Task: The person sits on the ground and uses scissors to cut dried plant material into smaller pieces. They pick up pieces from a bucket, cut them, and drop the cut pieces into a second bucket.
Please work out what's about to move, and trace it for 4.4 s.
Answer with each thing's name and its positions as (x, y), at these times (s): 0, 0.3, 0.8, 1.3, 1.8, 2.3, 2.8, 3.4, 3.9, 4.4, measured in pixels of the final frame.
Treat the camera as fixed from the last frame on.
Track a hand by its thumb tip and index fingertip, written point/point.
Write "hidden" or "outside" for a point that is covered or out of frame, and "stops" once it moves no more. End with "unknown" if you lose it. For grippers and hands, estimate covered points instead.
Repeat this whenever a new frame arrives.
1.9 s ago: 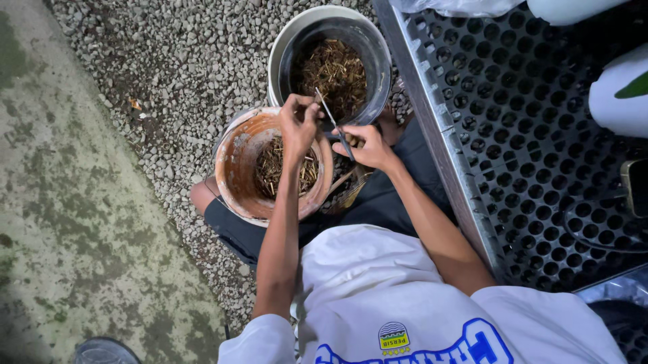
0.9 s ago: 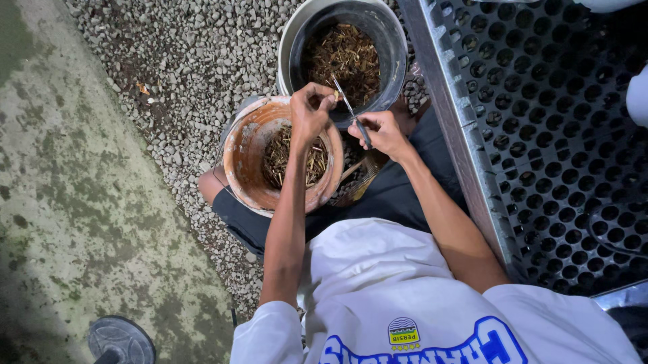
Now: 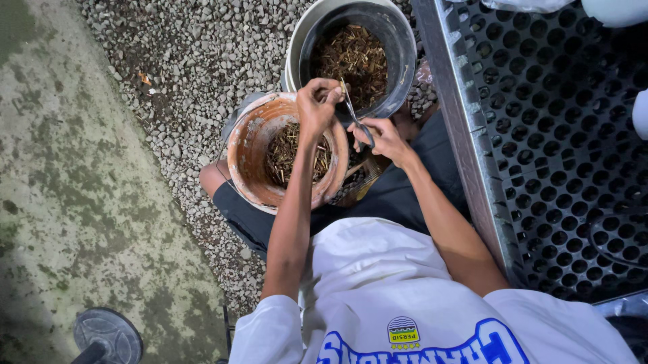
black-handled scissors: (354, 117) (358, 111) (359, 111) (362, 104) (366, 105) (364, 107) (353, 116) (355, 114) (356, 112) (366, 106)
dried plant piece: (342, 89) (350, 92) (345, 97) (333, 76) hidden hidden hidden hidden hidden hidden
left hand: (337, 90)/(338, 83) (346, 94)/(344, 91) (346, 96)/(345, 94) (343, 87)/(336, 74) (316, 153)/(315, 138) (301, 143)/(305, 137) (337, 90)/(333, 90) (340, 91)/(339, 95) (337, 96)/(340, 94) (311, 101)/(317, 93)
right hand: (355, 130)/(351, 131) (356, 127)/(354, 130) (359, 124)/(357, 130) (361, 117)/(357, 123) (370, 112)/(356, 117) (362, 120)/(357, 122) (351, 139)/(349, 126) (352, 132)/(356, 135) (354, 128)/(356, 129) (367, 112)/(356, 121)

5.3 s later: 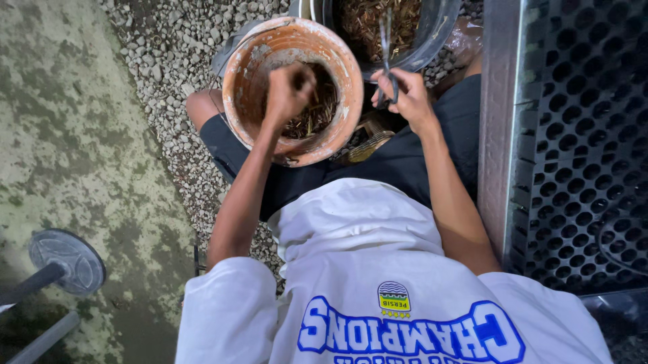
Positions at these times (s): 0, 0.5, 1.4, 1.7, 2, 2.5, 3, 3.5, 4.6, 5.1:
black-handled scissors: (387, 63) (372, 74) (375, 71) (378, 68) (376, 69) (378, 71) (381, 70) (380, 67) (386, 66) (383, 63)
dried plant piece: (312, 89) (356, 33) (369, 46) (371, 46) (372, 48) (375, 54) (369, 41) stops
left hand: (306, 85)/(311, 81) (351, 21)/(347, 22) (364, 37)/(362, 38) (367, 38)/(365, 38) (368, 38)/(366, 39) (371, 40)/(367, 42) (370, 36)/(368, 39) (370, 36)/(368, 38) (364, 39)/(368, 39) (367, 40)/(366, 42)
right hand: (379, 79)/(373, 80) (365, 100)/(363, 89) (367, 92)/(367, 91) (371, 87)/(371, 92) (372, 89)/(371, 94) (374, 89)/(372, 94) (376, 88)/(373, 91) (375, 87)/(373, 89) (378, 85)/(375, 89) (374, 87)/(375, 82)

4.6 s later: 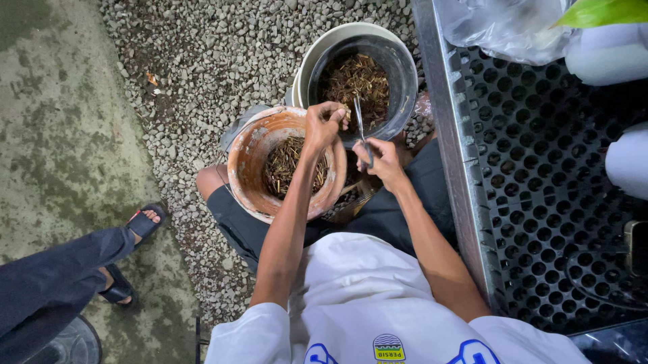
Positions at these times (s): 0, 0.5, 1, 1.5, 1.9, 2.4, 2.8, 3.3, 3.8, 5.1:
black-handled scissors: (361, 132) (360, 130) (360, 131) (362, 132) (374, 136) (370, 126) (366, 124) (360, 130) (361, 132) (371, 123)
dried plant piece: hidden hidden hidden hidden hidden hidden hidden (319, 111) (354, 114) hidden
left hand: (342, 112)/(346, 112) (344, 113)/(343, 114) (344, 112)/(343, 112) (343, 113)/(346, 107) (294, 115)/(296, 115) (308, 155)/(298, 154) (303, 152)/(295, 149) (312, 108)/(311, 107) (352, 111)/(352, 111) (306, 161)/(304, 151)
right hand: (356, 148)/(355, 151) (354, 150)/(355, 145) (355, 146)/(353, 149) (355, 144)/(354, 148) (373, 128)/(365, 135) (366, 130)/(362, 136) (365, 131)/(358, 134) (357, 150)/(350, 140) (357, 152)/(356, 143) (363, 144)/(368, 131)

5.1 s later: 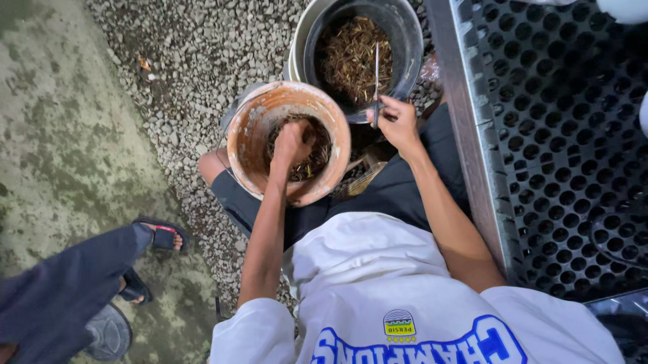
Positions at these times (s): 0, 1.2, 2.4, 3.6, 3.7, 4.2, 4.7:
black-handled scissors: (377, 89) (375, 94) (360, 106) stops
dried plant stem: hidden hidden (336, 82) (347, 89) (348, 88) (347, 88) (343, 85)
left hand: (312, 137)/(309, 126) (307, 149)/(311, 141) (324, 97)/(325, 85) (335, 98)/(339, 90) (336, 100)/(340, 90) (335, 92)/(339, 88) (337, 87)/(343, 81)
right hand: (370, 113)/(374, 98) (370, 110)/(369, 103) (363, 127)/(358, 115) (360, 117)/(357, 124) (359, 118)/(358, 123) (355, 118)/(354, 124) (358, 121)/(359, 126)

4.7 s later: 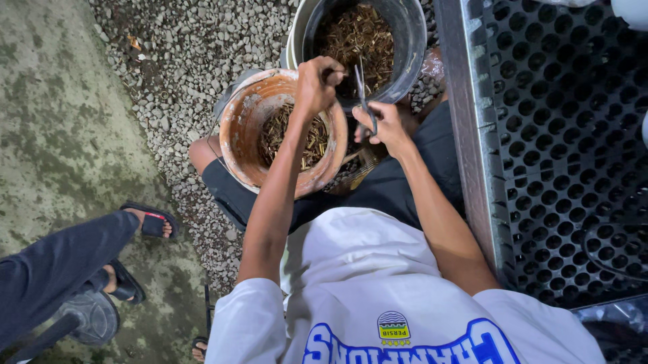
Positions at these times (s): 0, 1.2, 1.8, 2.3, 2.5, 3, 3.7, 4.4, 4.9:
black-handled scissors: (362, 99) (376, 95) (355, 96) (359, 97) (359, 96) (359, 100) (361, 98) stops
dried plant stem: hidden hidden (318, 70) (348, 76) (350, 76) (346, 67) hidden hidden hidden
left hand: (335, 76)/(342, 70) (296, 119)/(305, 118) (308, 80)/(316, 64) (345, 78)/(344, 76) (344, 77)/(344, 74) (333, 75)/(342, 66) (332, 73)/(337, 64) (323, 149)/(320, 126) (315, 146)/(321, 141)
right hand: (356, 113)/(356, 118) (361, 104)/(364, 107) (347, 119)/(348, 112) (349, 113)/(352, 116) (349, 111)/(356, 118) (349, 113)/(352, 119) (350, 110)/(352, 116) stops

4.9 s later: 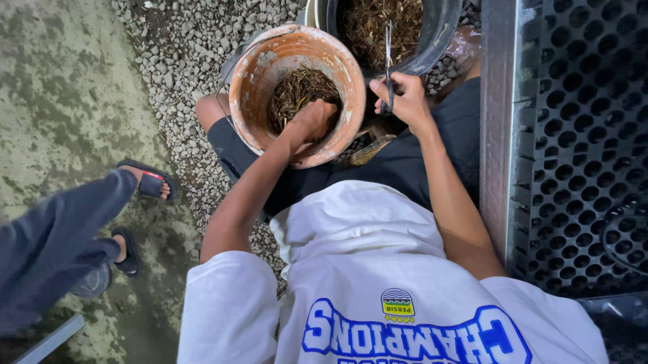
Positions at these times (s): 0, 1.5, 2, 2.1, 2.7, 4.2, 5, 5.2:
left hand: (325, 121)/(332, 117) (345, 45)/(356, 41) (365, 46)/(368, 46) (366, 46)/(369, 46) (369, 49)/(370, 48) (344, 25)/(336, 24) (313, 140)/(322, 135) (311, 119)/(318, 122)
right hand: (374, 83)/(376, 90) (372, 81)/(375, 92) (367, 87)/(371, 96) (368, 87)/(370, 95) (372, 86)/(376, 97) (387, 76)/(382, 89) (379, 82)/(381, 90) (378, 82)/(379, 88)

